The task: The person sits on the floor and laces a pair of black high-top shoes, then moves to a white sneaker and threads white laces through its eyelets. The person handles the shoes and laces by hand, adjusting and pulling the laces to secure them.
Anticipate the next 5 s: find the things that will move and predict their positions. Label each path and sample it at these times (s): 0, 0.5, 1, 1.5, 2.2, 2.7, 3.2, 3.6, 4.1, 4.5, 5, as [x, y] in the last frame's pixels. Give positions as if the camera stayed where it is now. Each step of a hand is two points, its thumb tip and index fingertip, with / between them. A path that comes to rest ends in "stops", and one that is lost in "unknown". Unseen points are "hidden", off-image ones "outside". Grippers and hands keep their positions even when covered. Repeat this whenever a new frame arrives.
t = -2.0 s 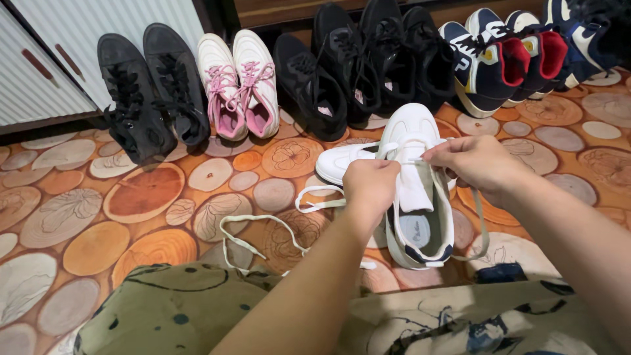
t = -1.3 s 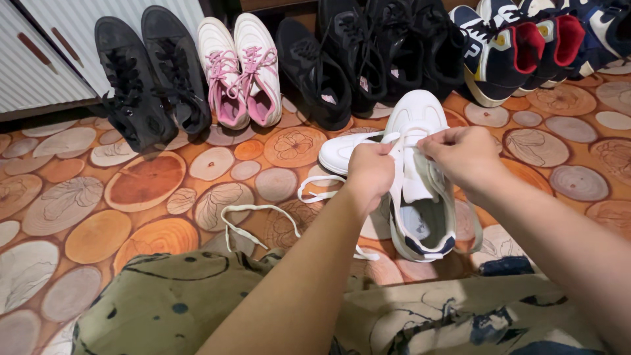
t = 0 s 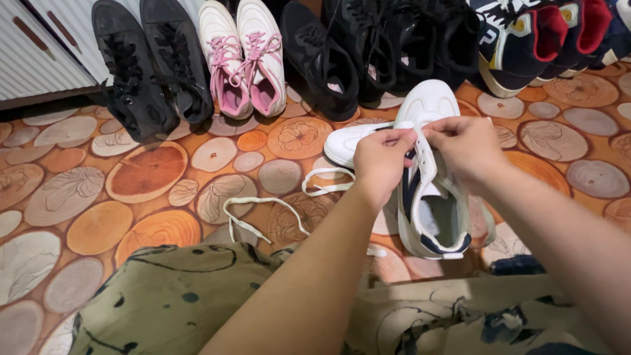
white shoelace: [418, 133] [425, 133] [358, 103] [271, 110] [431, 130] [412, 135] [377, 117] [364, 114] [430, 129] [413, 131] [407, 136]
left hand: [416, 135]/[414, 134] [400, 133]/[405, 136] [247, 76]/[256, 68] [58, 89]/[63, 78] [419, 129]/[407, 134] [396, 126]/[395, 135] [323, 90]/[322, 102] [301, 85]/[307, 97] [422, 130]/[410, 134] [406, 122]/[407, 136] [407, 127]/[402, 142]
right hand: [425, 131]/[424, 134] [446, 156]/[483, 149] [444, 157]/[458, 173] [441, 160]/[452, 165] [466, 125]/[460, 102] [451, 146]/[456, 119] [452, 148]/[462, 115] [447, 149]/[454, 117] [442, 136]/[443, 122] [449, 138]/[441, 123] [444, 143]/[469, 115]

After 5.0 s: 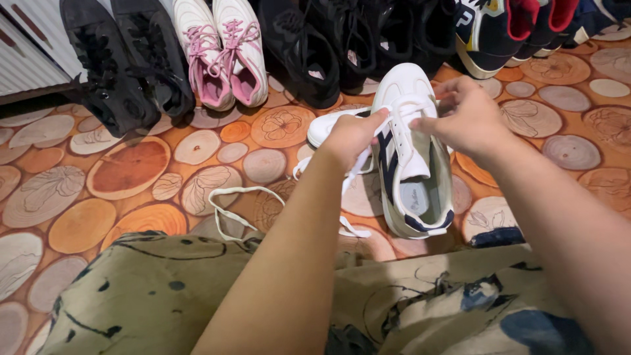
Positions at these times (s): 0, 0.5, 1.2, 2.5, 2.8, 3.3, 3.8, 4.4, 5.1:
white shoelace: [385, 122] [381, 104] [280, 94] [429, 81] [418, 93] [381, 113] [426, 118] stops
left hand: [383, 114]/[380, 128] [371, 85]/[374, 85] [83, 78]/[95, 73] [405, 98]/[409, 84] [404, 81]/[393, 75] [386, 68]/[394, 70] [427, 122]/[419, 124] [426, 126]/[408, 125] [404, 130]/[406, 126]
right hand: [418, 127]/[441, 98] [423, 120]/[435, 117] [424, 118]/[436, 125] [470, 62]/[461, 70] [438, 77]/[430, 86] [418, 119]/[440, 114] [441, 126]/[438, 118] [440, 127]/[434, 119] [434, 127]/[428, 116]

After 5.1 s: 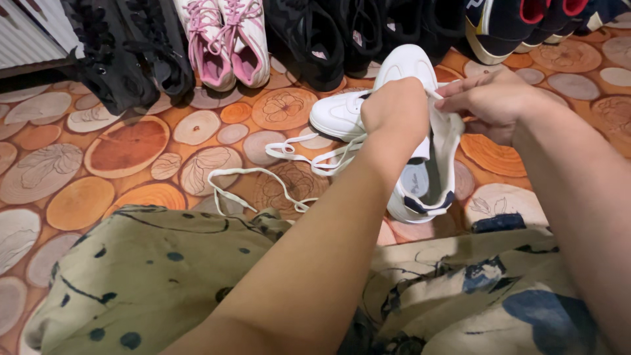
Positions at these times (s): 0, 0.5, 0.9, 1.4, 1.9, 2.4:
white shoelace: [434, 94] [438, 96] [432, 91] [511, 72] [437, 87] [481, 70]
left hand: [411, 108]/[414, 105] [416, 101]/[420, 103] [410, 110]/[357, 70] [411, 104]/[350, 74] [421, 103]/[353, 94] [414, 113]/[350, 115]
right hand: [442, 106]/[436, 95] [437, 88]/[436, 95] [459, 80]/[455, 82] [576, 45]/[567, 47] [450, 85]/[455, 83] [520, 53]/[503, 60]

